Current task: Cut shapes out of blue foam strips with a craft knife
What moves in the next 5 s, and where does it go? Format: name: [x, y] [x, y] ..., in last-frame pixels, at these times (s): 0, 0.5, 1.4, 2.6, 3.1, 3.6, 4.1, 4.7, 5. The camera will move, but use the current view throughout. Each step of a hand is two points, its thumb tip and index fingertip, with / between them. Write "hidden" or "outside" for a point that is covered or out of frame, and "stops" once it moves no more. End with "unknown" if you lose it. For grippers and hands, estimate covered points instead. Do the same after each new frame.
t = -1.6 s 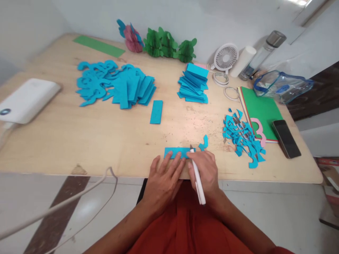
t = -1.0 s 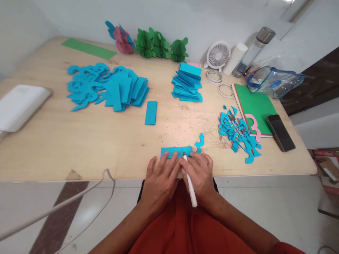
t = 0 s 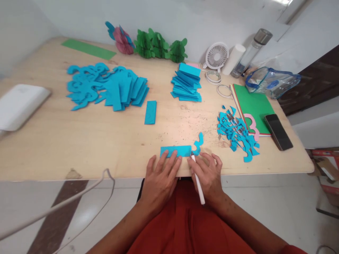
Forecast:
white pen-shaped craft knife: [198, 179] [194, 178] [194, 178] [226, 166] [235, 161] [230, 161] [225, 159] [212, 169] [212, 158]
blue rectangular strip: [176, 151] [176, 151] [176, 153] [201, 156] [212, 147] [210, 148] [206, 148] [192, 155] [178, 153]
blue curved cutout template: [199, 143] [199, 143] [199, 143] [199, 143] [199, 143] [198, 146] [193, 150] [195, 148] [195, 148]
left hand: [176, 174]/[183, 158] [175, 174]/[182, 158] [159, 173]/[161, 154] [195, 166]/[192, 172] [192, 155]/[195, 150] [192, 157]/[193, 158] [189, 151]/[192, 148] [184, 151]/[188, 154] [163, 157]/[164, 162]
right hand: [193, 168]/[186, 161] [188, 167]/[181, 160] [188, 167]/[182, 160] [206, 152]/[211, 146] [216, 147]/[221, 142] [214, 148]/[219, 142] [210, 148]/[214, 142] [198, 157]/[196, 149] [204, 148]/[202, 142]

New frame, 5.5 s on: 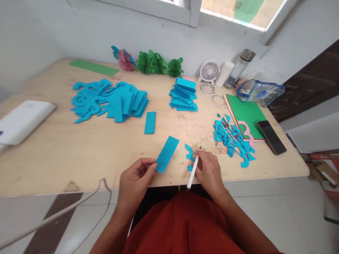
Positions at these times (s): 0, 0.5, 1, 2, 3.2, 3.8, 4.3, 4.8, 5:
white pen-shaped craft knife: [194, 170] [196, 174] [194, 175] [195, 176] [183, 174] [184, 175] stops
blue rectangular strip: [167, 155] [175, 155] [175, 154] [178, 153] stops
blue curved cutout template: [190, 156] [190, 156] [189, 156] [187, 159] [175, 154] [177, 156] stops
left hand: [157, 163]/[156, 164] [167, 167]/[171, 162] [174, 169]/[177, 165] [175, 169]/[180, 166] [171, 166]/[176, 161] [171, 165]/[177, 160] [170, 163]/[173, 162] [175, 156]/[177, 150] [174, 153]/[177, 145]
right hand: [197, 163]/[192, 156] [195, 166]/[190, 159] [192, 166]/[187, 164] [197, 166]/[190, 165] [186, 165]/[179, 159] [188, 167]/[180, 160] stops

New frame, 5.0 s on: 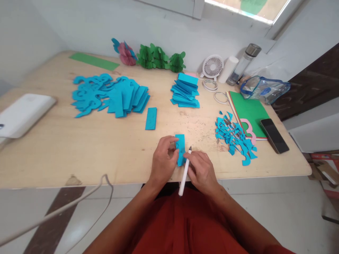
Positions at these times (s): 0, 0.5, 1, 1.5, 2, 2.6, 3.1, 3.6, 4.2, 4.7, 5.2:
left hand: [175, 150]/[179, 141] [176, 152]/[183, 142] [172, 148]/[177, 142] [177, 147]/[183, 144] [177, 152]/[179, 152] [176, 153]/[177, 154] [175, 152]/[177, 154] [175, 152]/[177, 154] [176, 152]/[177, 154] [175, 152]/[177, 154] [171, 153]/[175, 151]

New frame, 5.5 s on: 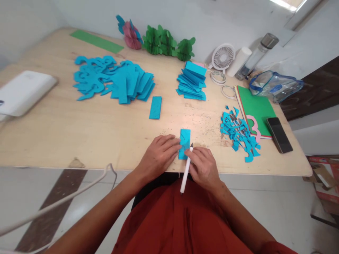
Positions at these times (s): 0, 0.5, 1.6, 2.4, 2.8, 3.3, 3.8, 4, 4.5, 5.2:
white pen-shaped craft knife: [187, 169] [187, 169] [188, 154] stops
right hand: [190, 161]/[183, 153] [190, 161]/[183, 154] [190, 148]/[184, 140] stops

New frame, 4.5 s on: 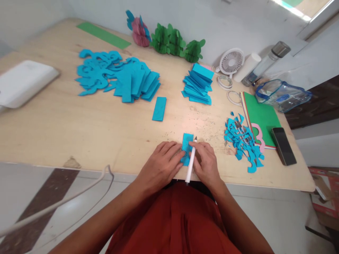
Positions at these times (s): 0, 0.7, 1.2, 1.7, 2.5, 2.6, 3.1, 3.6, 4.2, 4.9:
left hand: [182, 161]/[186, 155] [180, 161]/[186, 151] [181, 160]/[187, 150] [181, 156]/[186, 150] stops

